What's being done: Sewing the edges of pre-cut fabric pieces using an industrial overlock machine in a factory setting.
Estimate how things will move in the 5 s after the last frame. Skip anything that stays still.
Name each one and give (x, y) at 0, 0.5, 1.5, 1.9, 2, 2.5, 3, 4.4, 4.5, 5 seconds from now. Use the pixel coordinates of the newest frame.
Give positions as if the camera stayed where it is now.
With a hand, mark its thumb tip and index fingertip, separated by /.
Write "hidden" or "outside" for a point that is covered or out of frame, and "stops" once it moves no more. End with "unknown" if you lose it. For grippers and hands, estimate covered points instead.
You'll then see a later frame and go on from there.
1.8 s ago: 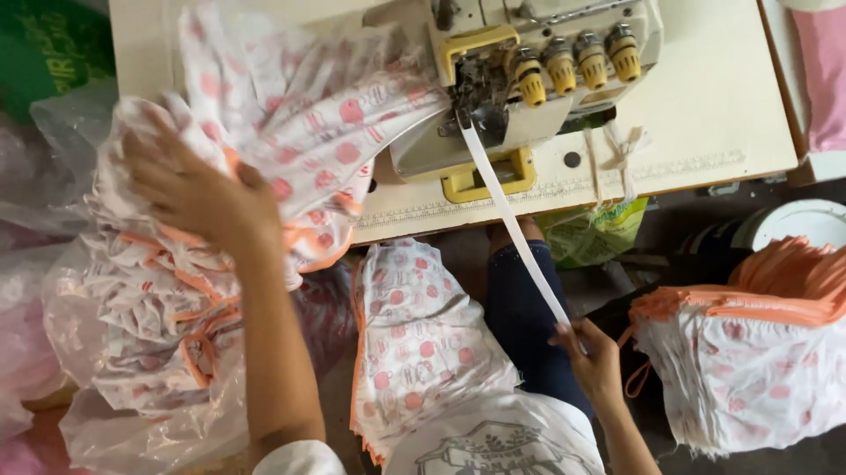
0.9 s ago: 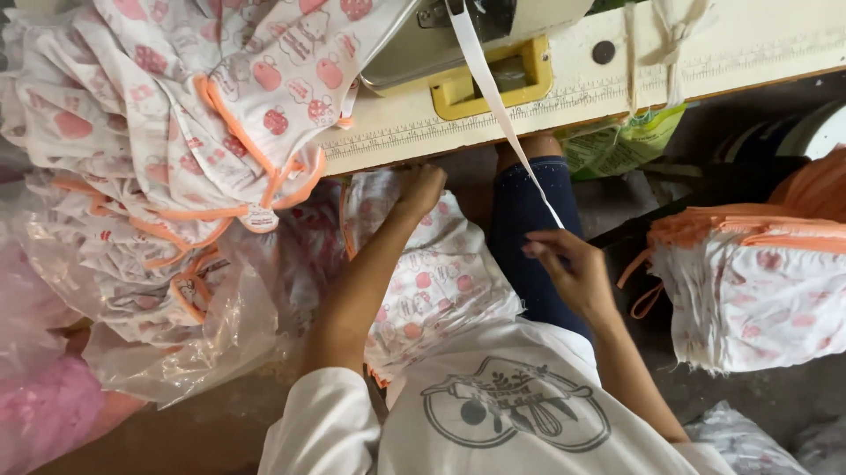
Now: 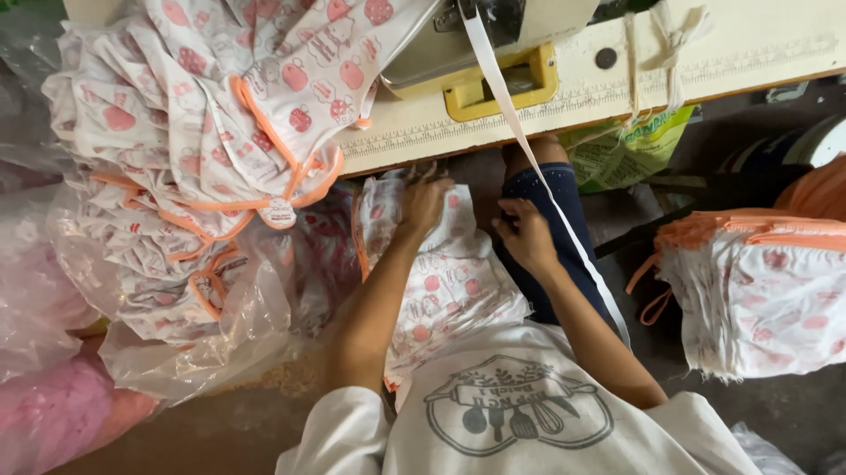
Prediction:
white elastic strip: (542, 182) (542, 182) (494, 179) (480, 133) (483, 143) (492, 127) (483, 72) (486, 82) (480, 57) (487, 112)
pink-print fabric piece with orange trim: (440, 274) (362, 215) (426, 179) (410, 155) (411, 158) (390, 134) (353, 68) (352, 58) (341, 32) outside
left hand: (457, 185)/(456, 193) (248, 56)/(269, 51) (443, 86)/(439, 41) (377, 195)/(361, 179) (366, 216)/(349, 236) (274, 208)/(272, 213) (165, 54)/(163, 49) (236, 120)/(241, 145) (210, 74)/(215, 101) (354, 88)/(345, 78)
right hand: (494, 221)/(500, 204) (461, 310)/(475, 307) (509, 246)/(496, 257) (485, 210)/(489, 209) (493, 234)/(495, 248) (506, 217)/(496, 198) (492, 113)/(486, 91) (492, 131)/(477, 123) (483, 90)/(470, 90) (502, 192)/(485, 198)

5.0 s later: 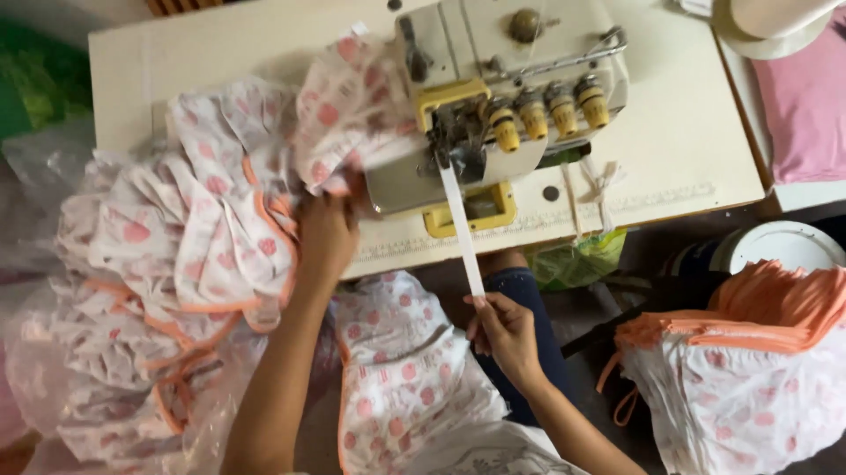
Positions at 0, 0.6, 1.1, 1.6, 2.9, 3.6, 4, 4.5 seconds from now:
white elastic strip: (465, 237) (478, 244) (500, 251) (460, 222) (481, 255) (482, 243) (469, 279) (463, 287)
pink-print fabric piece with orange trim: (350, 119) (305, 141) stops
pink-print fabric piece with orange trim: (403, 369) (403, 369) (403, 369) (403, 369) (345, 310) (409, 301) (404, 273) (387, 273)
left hand: (351, 208)/(343, 199) (341, 251)/(340, 235) outside unknown
right hand: (479, 299)/(465, 303) (520, 332)/(510, 336) (559, 302)/(560, 283) (520, 292)/(518, 284) (435, 413)/(437, 394) (499, 269)/(491, 270) (488, 368)/(479, 374) (477, 369)/(482, 386)

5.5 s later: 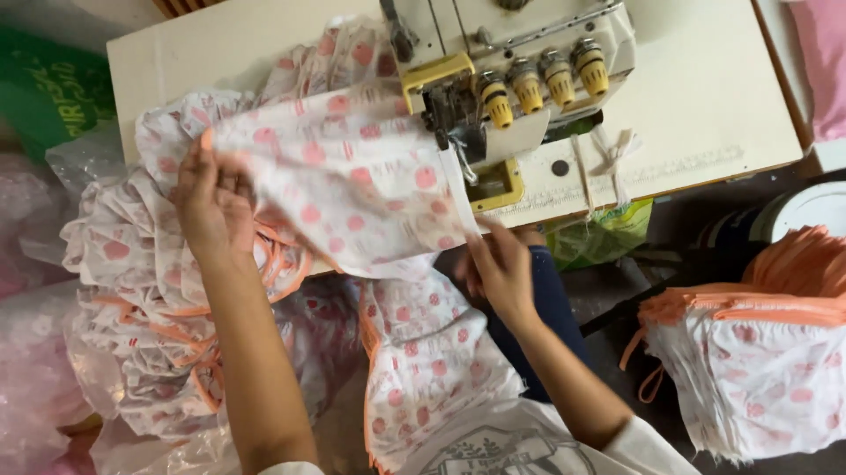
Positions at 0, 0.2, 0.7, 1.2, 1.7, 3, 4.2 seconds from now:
white elastic strip: (463, 205) (481, 257) (470, 239) (463, 210) (457, 201) (510, 253) (464, 228)
pink-print fabric piece with orange trim: (364, 178) (366, 179) (389, 229) (369, 201) (317, 148) (323, 173) (323, 173)
pink-print fabric piece with orange trim: (423, 356) (423, 356) (423, 356) (423, 356) (423, 356) (436, 348) (414, 283)
left hand: (205, 161)/(200, 149) (258, 257)/(241, 244) (344, 311)/(342, 327) (272, 262)/(276, 276) (227, 154)/(226, 166) (435, 271)/(436, 265) (435, 181)/(436, 159)
right hand: (474, 240)/(467, 227) (509, 340)/(497, 337) (485, 303)/(480, 310) (477, 258)/(467, 250) (468, 236)/(461, 237) (490, 310)/(487, 294) (484, 278)/(473, 274)

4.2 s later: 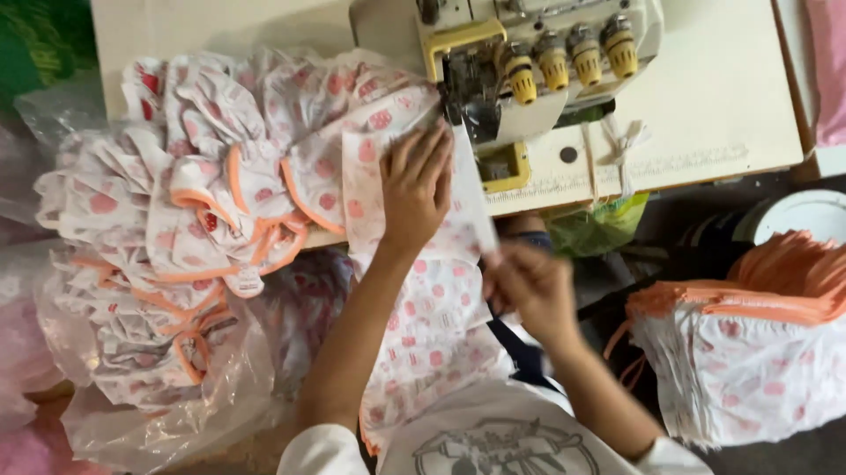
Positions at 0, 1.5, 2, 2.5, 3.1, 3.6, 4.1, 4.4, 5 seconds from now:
white elastic strip: (477, 205) (480, 185) (488, 225) (467, 202) (475, 181) (468, 170) (506, 218) (529, 255) (507, 232)
pink-print fabric piece with orange trim: (423, 257) (383, 179) (363, 161) (379, 190) (385, 172) (341, 97) (349, 115) (335, 63) (335, 63)
pink-print fabric piece with orange trim: hidden (429, 322) (429, 322) (429, 322) (429, 322) (429, 322) (429, 322) (427, 341) (412, 306)
left hand: (450, 155)/(454, 131) (261, 198)/(258, 204) (206, 188)/(201, 170) (349, 268)/(343, 279) (294, 224)/(286, 247) (272, 123)/(263, 132) (364, 191)/(355, 187) (414, 271)/(419, 267) (367, 251)/(372, 227)
right hand: (495, 256)/(484, 252) (486, 234)/(478, 219) (506, 300)/(494, 294) (471, 257)/(465, 260) (486, 240)/(482, 226) (475, 209)/(472, 205) (558, 309)/(555, 318) (584, 279)/(576, 276) (466, 366)/(448, 344)

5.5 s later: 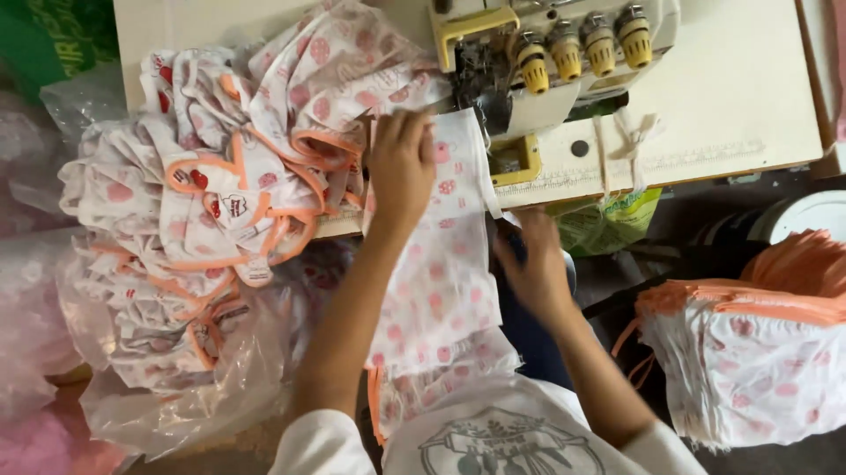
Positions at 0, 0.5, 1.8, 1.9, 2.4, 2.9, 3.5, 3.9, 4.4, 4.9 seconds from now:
white elastic strip: (494, 205) (480, 212) (481, 196) (480, 181) (489, 223) (480, 199) (488, 187) (474, 145) (514, 216) (536, 247)
pink-print fabric piece with orange trim: (434, 244) (431, 247) (398, 197) (392, 188) (370, 154) (395, 188) (389, 185) (346, 119) (308, 55) (335, 58)
left hand: (429, 131)/(434, 114) (454, 148)/(463, 122) (294, 237)/(293, 246) (287, 216)/(285, 230) (223, 187)/(208, 167) (361, 264)/(357, 274) (290, 242)/(294, 258) (237, 138)/(240, 157) (321, 109)/(321, 109) (427, 261)/(428, 260)
right hand: (489, 247)/(494, 229) (493, 281)/(480, 281) (495, 257)/(494, 236) (492, 234)/(492, 213) (505, 297)/(496, 292) (487, 263)/(482, 264) (497, 246)/(487, 235) (478, 166)/(463, 164) (551, 318)/(543, 317) (568, 283)/(565, 276)

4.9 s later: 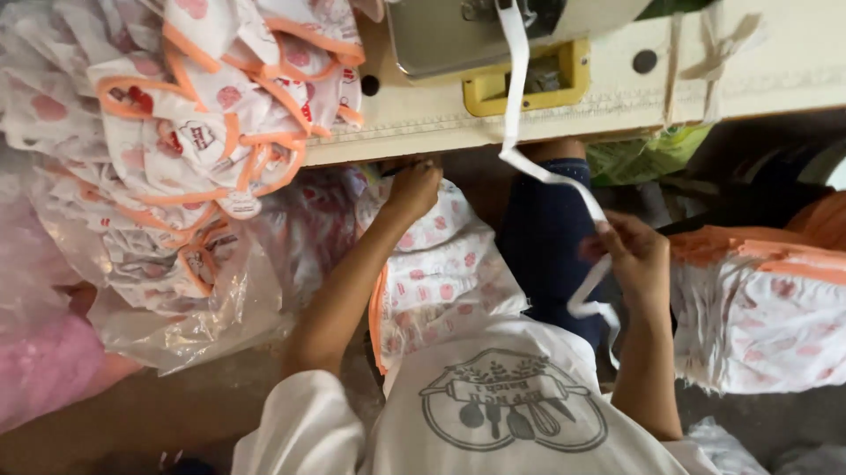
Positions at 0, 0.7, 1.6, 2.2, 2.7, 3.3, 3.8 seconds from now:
white elastic strip: (568, 185) (566, 151) (540, 107) (510, 149) (497, 126) (509, 119) (513, 86)
pink-print fabric piece with orange trim: (436, 270) (445, 267) (434, 219) (455, 190) (436, 140) (428, 123) (472, 64)
left hand: (438, 190)/(440, 188) (466, 182)/(461, 184) (462, 33)/(467, 21) (480, 66)/(489, 38) (379, 183)/(359, 179) (262, 154)/(260, 162) (181, 6)/outside
right hand: (603, 231)/(600, 222) (498, 231)/(489, 211) (529, 144)/(541, 114) (522, 256)/(506, 252) (502, 209)/(498, 217) (523, 212)/(513, 194) (526, 159)/(526, 141)

